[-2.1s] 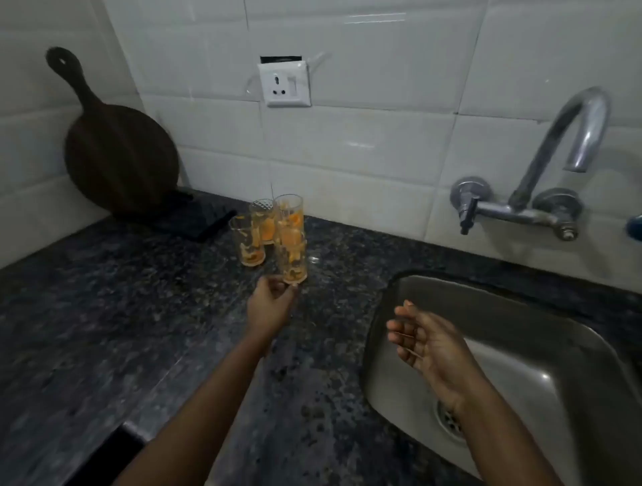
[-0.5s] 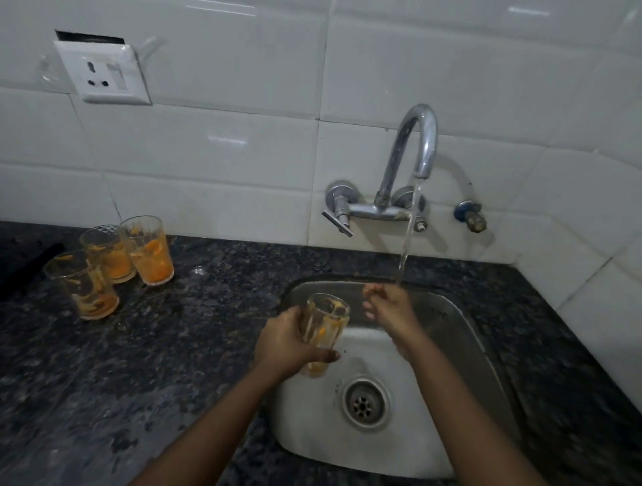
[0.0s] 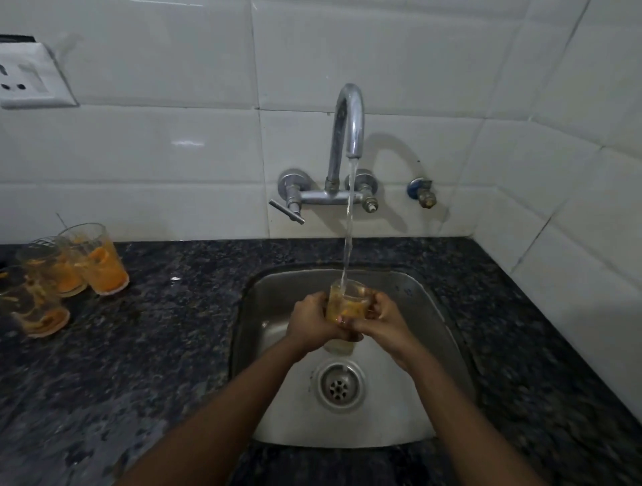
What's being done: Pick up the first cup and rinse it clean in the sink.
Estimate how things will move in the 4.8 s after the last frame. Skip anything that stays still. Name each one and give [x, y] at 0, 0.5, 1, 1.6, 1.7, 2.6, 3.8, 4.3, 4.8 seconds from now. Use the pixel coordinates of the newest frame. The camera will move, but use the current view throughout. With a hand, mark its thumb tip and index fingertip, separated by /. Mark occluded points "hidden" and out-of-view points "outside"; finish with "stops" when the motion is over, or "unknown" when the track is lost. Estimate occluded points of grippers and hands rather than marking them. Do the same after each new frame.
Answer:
clear drinking glass: [346, 313] [352, 282] [352, 261] [349, 251] [347, 266] [350, 280] [358, 272] [352, 265] [349, 269]
left hand: [361, 339]/[344, 308] [331, 297]/[347, 283] [326, 211]/[371, 238] [357, 232]/[354, 252] [348, 221]/[349, 248] [330, 227]/[335, 251] [349, 218]/[347, 250] [346, 213]/[345, 242] [341, 216]/[342, 247]
right hand: [338, 321]/[352, 294] [336, 299]/[345, 270] [341, 278]/[348, 232] [337, 267]/[354, 223] [339, 281]/[352, 226] [343, 284]/[326, 270] [339, 281]/[335, 262] [334, 275]/[329, 263] [331, 286]/[338, 258]

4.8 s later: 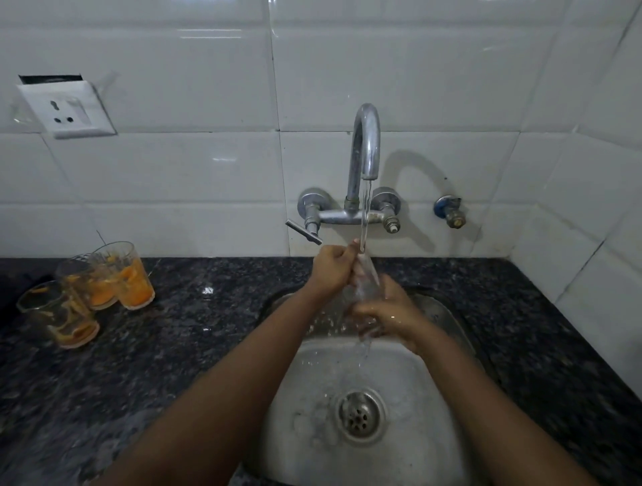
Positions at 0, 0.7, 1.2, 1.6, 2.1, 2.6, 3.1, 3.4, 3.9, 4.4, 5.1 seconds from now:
clear drinking glass: [366, 295] [368, 294] [371, 285] [371, 268] [373, 269] [352, 277] [315, 330] [310, 348] [348, 316] [368, 282] [363, 272]
left hand: [359, 238]/[360, 271] [357, 236]/[358, 265] [364, 237]/[362, 268] [329, 290]/[362, 283] [357, 287]/[382, 266] [372, 316]/[348, 282] [290, 346]/[294, 309] [327, 343]/[322, 365] [326, 309]/[358, 334] [352, 259]/[348, 246] [319, 229]/[299, 231]
right hand: [347, 312]/[356, 282] [351, 316]/[354, 280] [357, 307]/[360, 288] [372, 296]/[368, 251] [365, 292]/[369, 250] [354, 255]/[343, 260] [331, 316]/[341, 326] [328, 290]/[318, 306] [331, 291]/[348, 283] [381, 260]/[367, 264] [349, 264]/[370, 230]

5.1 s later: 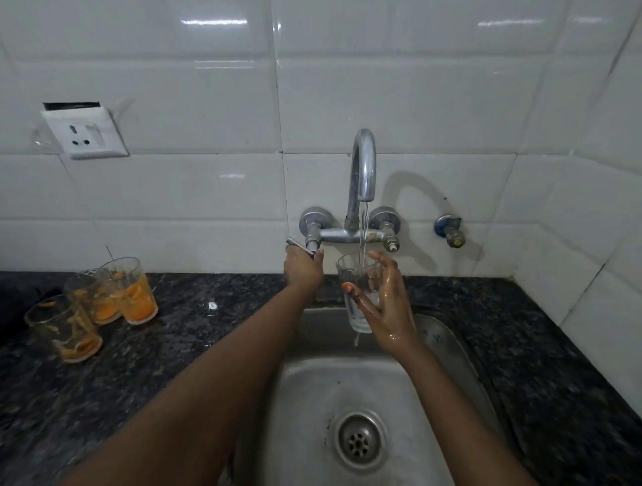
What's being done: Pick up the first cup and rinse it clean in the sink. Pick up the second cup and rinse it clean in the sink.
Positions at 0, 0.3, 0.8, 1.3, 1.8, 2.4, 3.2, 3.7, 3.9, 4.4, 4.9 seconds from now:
clear drinking glass: [361, 293] [360, 292] [336, 355] [319, 367] [337, 355] [207, 305] outside outside outside outside outside
clear drinking glass: [64, 330] [64, 330] [64, 330] [64, 330] [64, 330] [64, 330] [64, 330] [64, 330] [64, 330] [64, 330] [61, 357]
left hand: [320, 249]/[300, 251] [323, 270]/[300, 245] [340, 340]/[320, 324] [342, 383]/[315, 345] [352, 377]/[340, 311] [133, 349]/[143, 353] outside outside outside outside outside
right hand: [347, 285]/[368, 252] [348, 284]/[376, 263] [349, 372]/[339, 366] [337, 302]/[325, 327] [333, 411]/[327, 340] [157, 322]/[225, 279] outside outside outside outside [45, 343]/[42, 345]

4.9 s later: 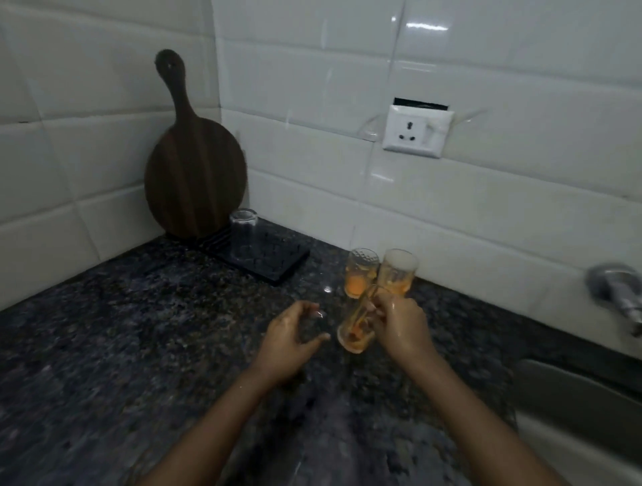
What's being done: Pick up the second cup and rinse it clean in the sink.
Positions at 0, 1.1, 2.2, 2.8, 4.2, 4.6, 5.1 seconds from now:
clear drinking glass: [361, 323] outside outside outside outside outside outside
chrome tap lever handle: [636, 323] outside stops
left hand: [327, 333]/[316, 307] outside/[639, 333] outside outside outside outside outside
right hand: [375, 312]/[371, 312] outside outside outside outside outside outside

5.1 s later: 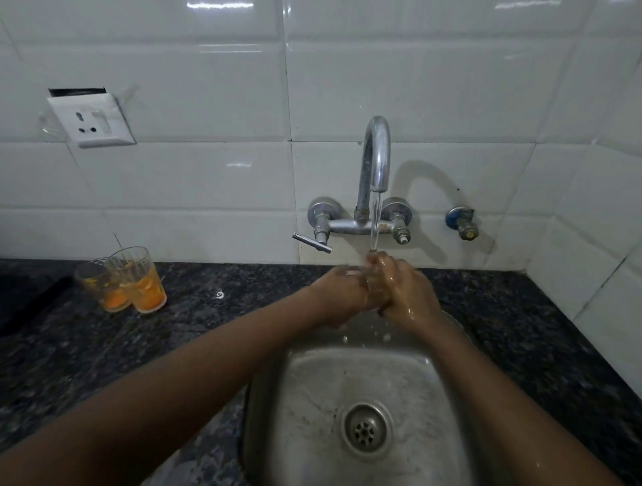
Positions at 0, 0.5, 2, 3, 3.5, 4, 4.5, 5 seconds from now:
clear drinking glass: [373, 289] [378, 298] [379, 291] [377, 295] [377, 304] [370, 306] [367, 296] [375, 335]
left hand: [351, 309]/[383, 288] [370, 317]/[382, 296] [382, 238]/[382, 269] [365, 238]/[361, 267] [362, 243]/[368, 268] [377, 283]/[374, 278] [347, 256]/[374, 276] [347, 294]/[356, 293]
right hand: [372, 299]/[367, 255] [407, 301]/[390, 267] [363, 321]/[386, 258] [361, 306]/[353, 285] [372, 289]/[347, 295] [369, 272]/[350, 289] [380, 256]/[382, 265] [393, 246]/[379, 268]

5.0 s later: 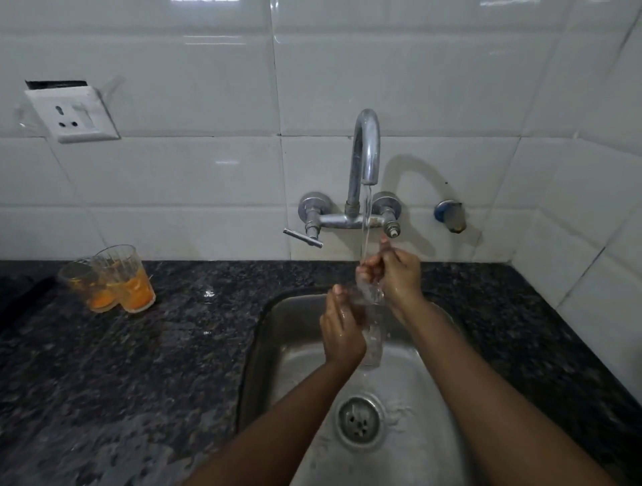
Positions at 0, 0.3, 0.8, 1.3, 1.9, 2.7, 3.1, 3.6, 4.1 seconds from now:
clear drinking glass: [366, 326] [356, 306] [352, 290] [354, 295] [345, 312] [349, 332] [360, 321] [361, 299] [361, 277]
left hand: [338, 286]/[347, 286] [329, 267]/[348, 274] [357, 281]/[356, 266] [353, 310]/[357, 267] [315, 326]/[334, 279] [333, 299]/[359, 322] [355, 299]/[339, 278] [328, 260]/[345, 269] [311, 236]/[299, 224]
right hand: [382, 238]/[369, 260] [353, 270]/[353, 276] [361, 307]/[349, 305] [370, 314]/[334, 295] [367, 304]/[355, 302] [345, 298]/[351, 294] [382, 270]/[340, 299] [375, 246]/[340, 276] [360, 255]/[344, 272]

